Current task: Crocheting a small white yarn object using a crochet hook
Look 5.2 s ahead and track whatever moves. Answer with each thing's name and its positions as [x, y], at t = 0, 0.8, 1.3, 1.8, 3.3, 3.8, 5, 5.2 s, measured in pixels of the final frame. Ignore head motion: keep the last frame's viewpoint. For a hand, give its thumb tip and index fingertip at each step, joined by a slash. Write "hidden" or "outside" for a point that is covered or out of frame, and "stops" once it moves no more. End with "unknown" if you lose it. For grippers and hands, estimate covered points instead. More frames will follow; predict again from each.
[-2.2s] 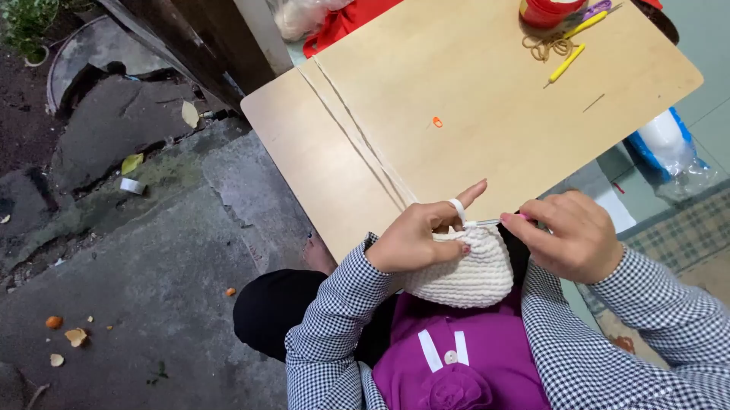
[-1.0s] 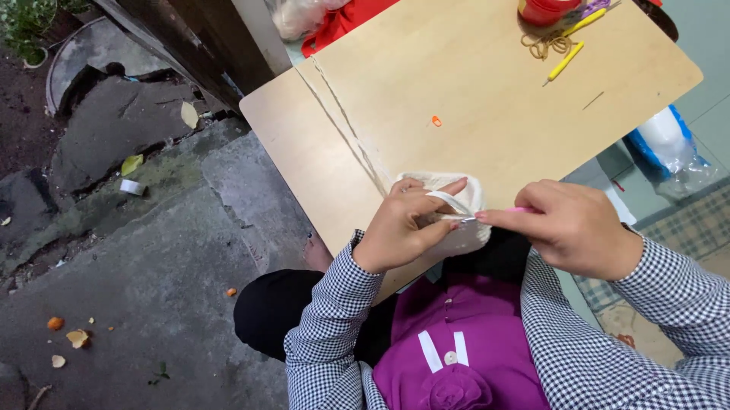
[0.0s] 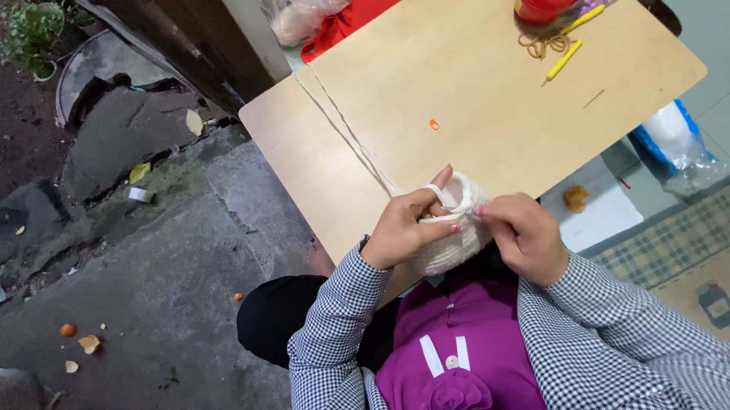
white crocheted pouch: [452, 233] [463, 200] [463, 263] [452, 281] [447, 226] [447, 206] [447, 196] [453, 211]
pink-handled crochet hook: [478, 212] [470, 221] [494, 214] [501, 235] [470, 208] [491, 223] [479, 216] [483, 223]
left hand: [465, 228]/[461, 197] [473, 228]/[457, 236] [457, 244]/[439, 231] [441, 257]/[446, 251] [459, 216]/[453, 200] [454, 223]/[455, 223] [468, 226]/[465, 210] [459, 232]/[461, 220]
right hand: [487, 217]/[478, 208] [491, 228]/[472, 216] [514, 217]/[502, 208] [516, 235]/[509, 231] [473, 212]/[477, 199] [497, 224]/[484, 218] [483, 223]/[489, 204] [483, 228]/[497, 207]

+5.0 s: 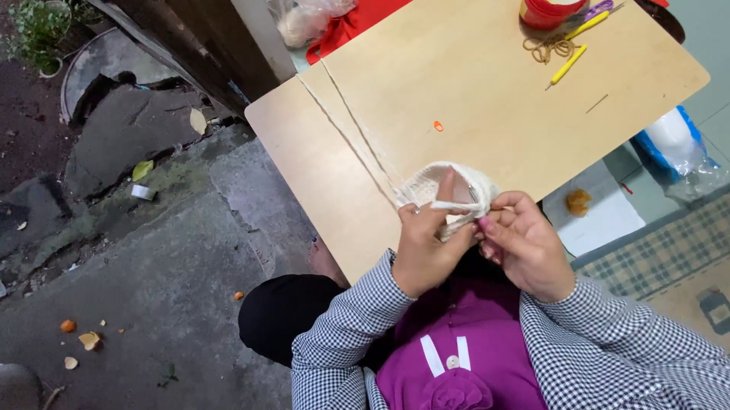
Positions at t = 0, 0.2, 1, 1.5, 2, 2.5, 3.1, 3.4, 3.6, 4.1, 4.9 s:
white crocheted pouch: [452, 198] [457, 213] [460, 282] [472, 264] [469, 248] [456, 235] [451, 206] [458, 234] [460, 229] [460, 204] [460, 277]
pink-handled crochet hook: [482, 219] [487, 225] [513, 221] [499, 233] [491, 217] [506, 222] [476, 218] [488, 213] [501, 217] [479, 224] [507, 219]
left hand: [472, 228]/[469, 212] [463, 234]/[466, 222] [456, 255]/[443, 238] [463, 248]/[459, 241] [469, 241]/[469, 234] [453, 235]/[468, 213] [480, 224]/[467, 215] [458, 230]/[451, 220] [456, 228]/[448, 222] [466, 225]/[472, 205] [446, 256]/[443, 240]
right hand: [487, 226]/[494, 206] [486, 230]/[501, 210] [526, 228]/[520, 223] [506, 239]/[483, 218] [502, 222]/[480, 211] [524, 220]/[480, 222] [478, 221]/[484, 212] [494, 218]/[484, 213] [516, 221]/[510, 224] [483, 230]/[468, 212] [521, 221]/[510, 220]

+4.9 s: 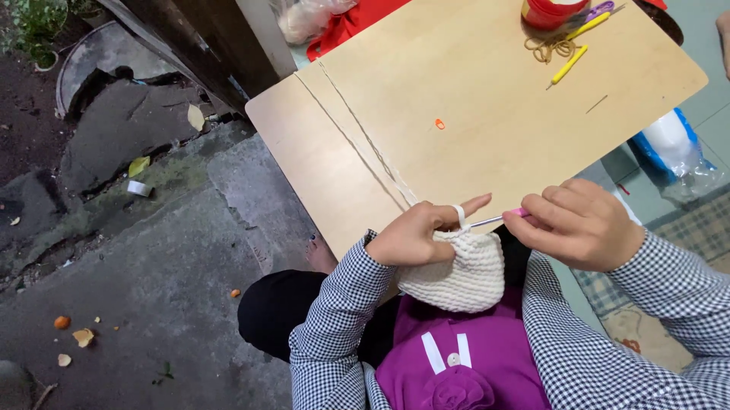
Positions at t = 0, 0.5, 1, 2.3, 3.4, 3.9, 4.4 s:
white crocheted pouch: [461, 273] [479, 254] [443, 208] [454, 219] [467, 269] [455, 280] [467, 262]
pink-handled crochet hook: [509, 215] [481, 226] [502, 215] [499, 220] [510, 220] [507, 232] [485, 222]
left hand: [447, 252]/[444, 237] [469, 247]/[473, 237] [454, 226]/[466, 203] [454, 225]/[453, 218] [453, 250]/[437, 229] [446, 262]/[443, 246] [465, 248]/[460, 237]
right hand: [523, 218]/[512, 217] [491, 230]/[468, 221] [513, 214]/[476, 213] [517, 222]/[510, 222] [525, 217]/[508, 221] [524, 232]/[513, 228] [488, 223]/[464, 212]

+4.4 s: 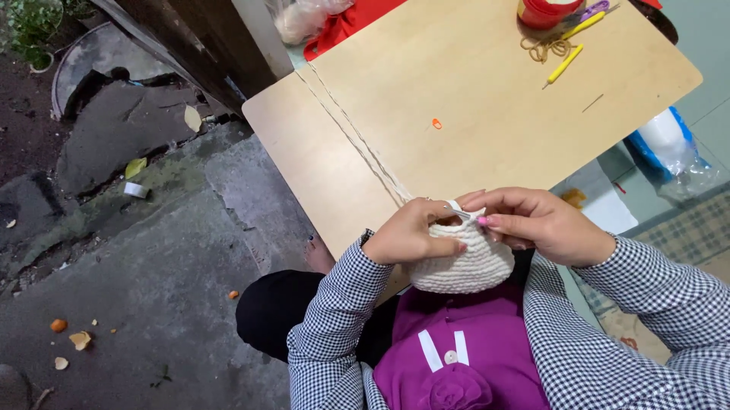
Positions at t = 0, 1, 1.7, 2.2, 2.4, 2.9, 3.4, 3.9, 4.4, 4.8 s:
white crocheted pouch: [465, 261] [441, 196] [447, 210] [463, 205] [471, 262] [457, 275] [468, 250] [437, 202] [439, 197] [450, 226]
pink-handled crochet hook: [482, 221] [475, 210] [492, 220] [476, 213] [489, 213] [512, 217] [486, 223] [502, 214] [476, 208] [504, 211]
left hand: [463, 247]/[458, 236] [469, 228]/[466, 217] [452, 226]/[450, 220] [475, 225]/[471, 213] [467, 244]/[472, 218] [444, 252]/[434, 232] [465, 245]/[475, 232] [449, 223]/[466, 199] [473, 216]/[468, 202] [453, 228]/[448, 225]
right hand: [485, 222]/[462, 211] [494, 218]/[476, 213] [513, 223]/[503, 221] [494, 220]/[476, 210] [497, 217]/[490, 211] [522, 210]/[514, 219] [494, 227]/[470, 219] [506, 215]/[476, 212] [484, 213]/[481, 201] [518, 220]/[500, 217]

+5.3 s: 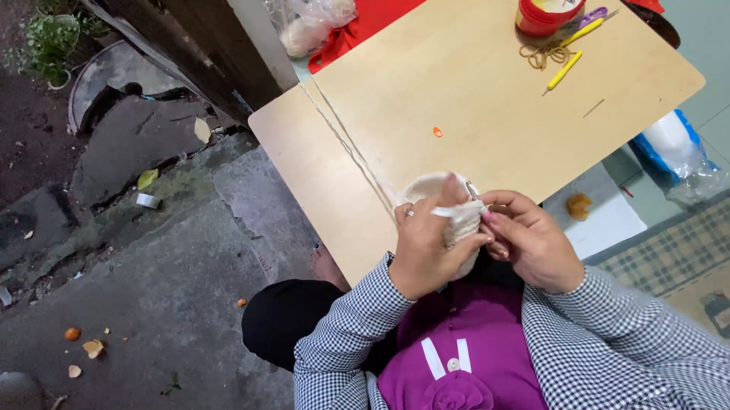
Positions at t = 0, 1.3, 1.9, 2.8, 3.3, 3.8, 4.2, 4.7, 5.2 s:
white crocheted pouch: [452, 220] [456, 277] [443, 223] [444, 212] [441, 206] [455, 220] [457, 266] [449, 281] [455, 273]
pink-handled crochet hook: [485, 212] [508, 238] [503, 222] [475, 223] [491, 223] [475, 226] [494, 228] [512, 230] [496, 240]
left hand: [487, 238]/[462, 190] [454, 262]/[468, 249] [448, 237]/[446, 234] [473, 231]/[463, 220] [453, 228]/[449, 224] [474, 236]/[469, 186] [453, 256]/[459, 240] [446, 268]/[444, 255] [448, 264]/[431, 245]
right hand: [493, 218]/[480, 198] [517, 240]/[498, 226] [512, 222]/[472, 223] [478, 227]/[481, 211] [520, 223]/[500, 226] [496, 230]/[478, 221] [510, 230]/[496, 224] [517, 229]/[513, 232] [506, 238]/[496, 228]

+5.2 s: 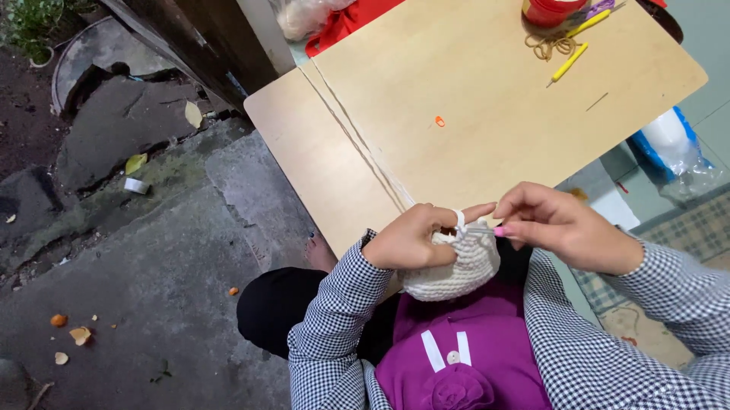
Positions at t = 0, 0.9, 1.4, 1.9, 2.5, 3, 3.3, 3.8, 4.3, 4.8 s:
white crocheted pouch: [456, 264] [425, 195] [433, 198] [447, 209] [456, 223] [455, 257] [451, 265] [449, 265] [462, 247] [452, 228]
pink-handled crochet hook: [498, 231] [504, 212] [479, 206] [506, 210] [476, 212] [502, 214] [510, 214] [508, 228] [492, 214] [488, 206]
left hand: [449, 255]/[434, 236] [450, 222]/[466, 188] [471, 214]/[461, 208] [459, 220]/[456, 210] [481, 225]/[467, 168] [461, 240]/[464, 227] [445, 247]/[465, 233] [447, 251]/[450, 244] [470, 237]/[479, 214] [465, 230]/[465, 226]
right hand: [509, 229]/[499, 219] [510, 211]/[474, 210] [482, 211]/[484, 198] [521, 214]/[508, 216] [495, 217]/[476, 211] [516, 219]/[505, 211] [521, 216]/[508, 216] [516, 230]/[505, 222] [502, 221]/[480, 207] [504, 214]/[479, 201]

